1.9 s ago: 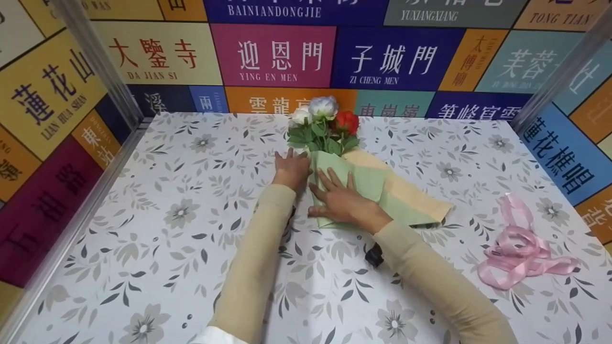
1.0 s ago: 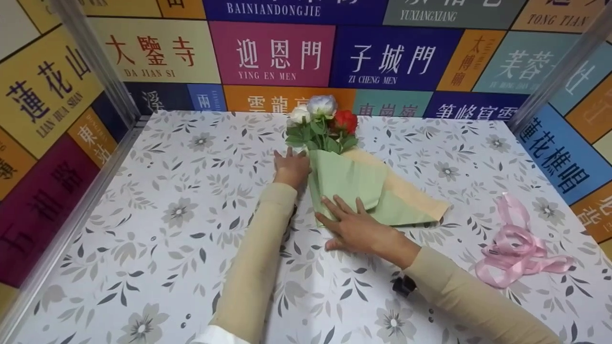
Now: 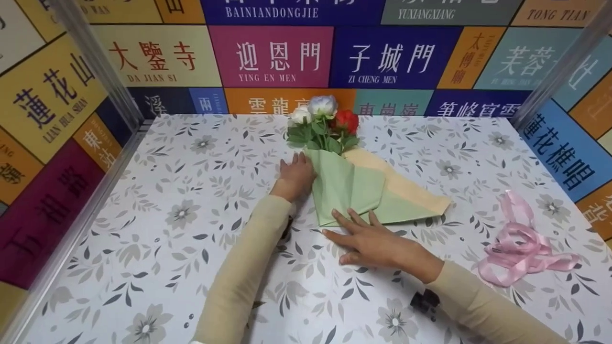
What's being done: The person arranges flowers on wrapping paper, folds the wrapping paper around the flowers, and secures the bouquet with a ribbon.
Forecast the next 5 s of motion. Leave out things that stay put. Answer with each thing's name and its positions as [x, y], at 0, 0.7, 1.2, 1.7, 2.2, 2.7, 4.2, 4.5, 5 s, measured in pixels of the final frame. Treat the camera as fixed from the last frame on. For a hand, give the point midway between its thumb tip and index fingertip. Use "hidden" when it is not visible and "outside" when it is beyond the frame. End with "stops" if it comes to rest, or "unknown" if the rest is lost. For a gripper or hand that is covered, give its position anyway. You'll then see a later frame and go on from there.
flower bouquet in green wrapping paper: [342, 173] [341, 172] [341, 173] [342, 173] [341, 171] [332, 165] [326, 168] stops
right hand: [337, 242] [391, 208] [439, 201] [436, 201] [412, 163] [390, 142] [350, 182] [353, 188] [352, 196]

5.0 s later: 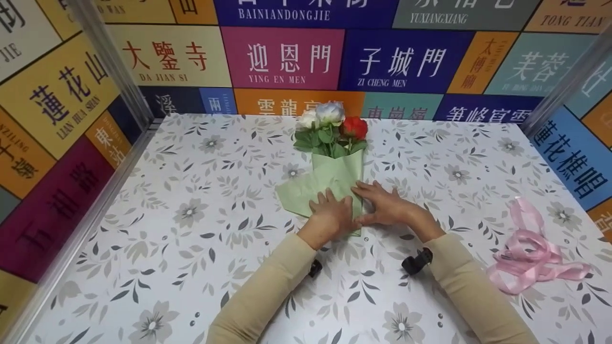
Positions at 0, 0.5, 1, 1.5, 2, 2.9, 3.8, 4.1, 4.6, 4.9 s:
right hand: [360, 199] [361, 204] [365, 192] [368, 181] [371, 166] [373, 152] stops

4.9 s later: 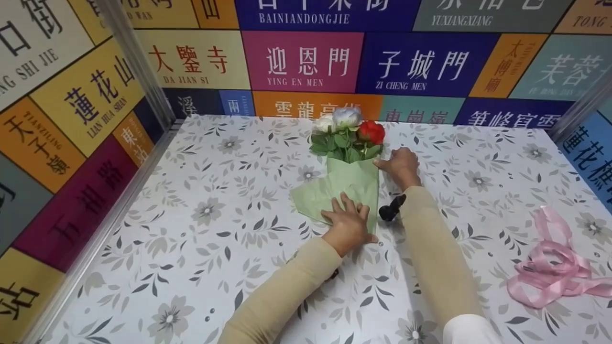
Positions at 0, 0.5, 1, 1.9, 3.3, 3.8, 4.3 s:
left hand: [376, 217] [378, 217] [377, 219] [375, 215] [370, 187] [369, 187] [357, 183]
right hand: [389, 154] [393, 153] [387, 158] [389, 153] [393, 165] [394, 183] [403, 185]

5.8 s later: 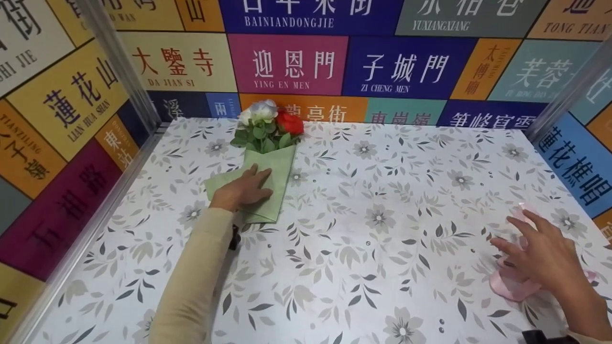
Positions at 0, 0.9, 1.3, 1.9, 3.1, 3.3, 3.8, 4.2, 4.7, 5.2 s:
flower bouquet in green wrapping paper: [263, 162] [229, 161] stops
pink satin ribbon: [521, 268] [525, 257] [518, 258] [496, 259] [356, 221] [353, 218] [347, 218] [342, 206] [347, 174] [351, 163]
left hand: [277, 175] [244, 173] [251, 165] [282, 174] [351, 192] [342, 182] [349, 184] [339, 179] [316, 172] [323, 178]
right hand: [505, 223] [525, 250] [529, 254] [510, 239] [364, 191] [366, 193] [352, 188] [359, 184] [384, 175] [385, 171]

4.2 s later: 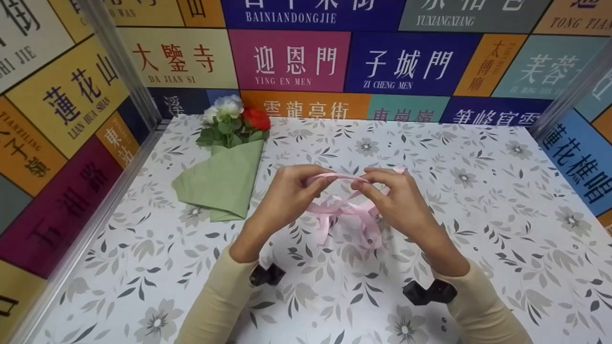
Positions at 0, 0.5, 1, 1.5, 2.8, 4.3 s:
pink satin ribbon: [346, 205] [350, 173] [355, 162] [352, 167] [344, 184] [339, 205]
left hand: [342, 177] [318, 170] [325, 176] [335, 177] [352, 169] [220, 188]
right hand: [361, 182] [387, 173] [388, 169] [378, 177] [352, 183] [482, 208]

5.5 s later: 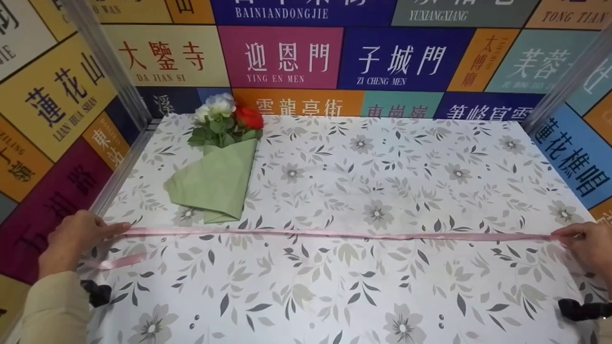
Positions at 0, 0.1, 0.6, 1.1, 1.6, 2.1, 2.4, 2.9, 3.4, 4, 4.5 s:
left hand: [127, 231] [121, 227] [113, 215] [93, 204] [145, 192] [170, 174] [189, 168] [209, 174] [218, 177] [218, 187] [220, 196]

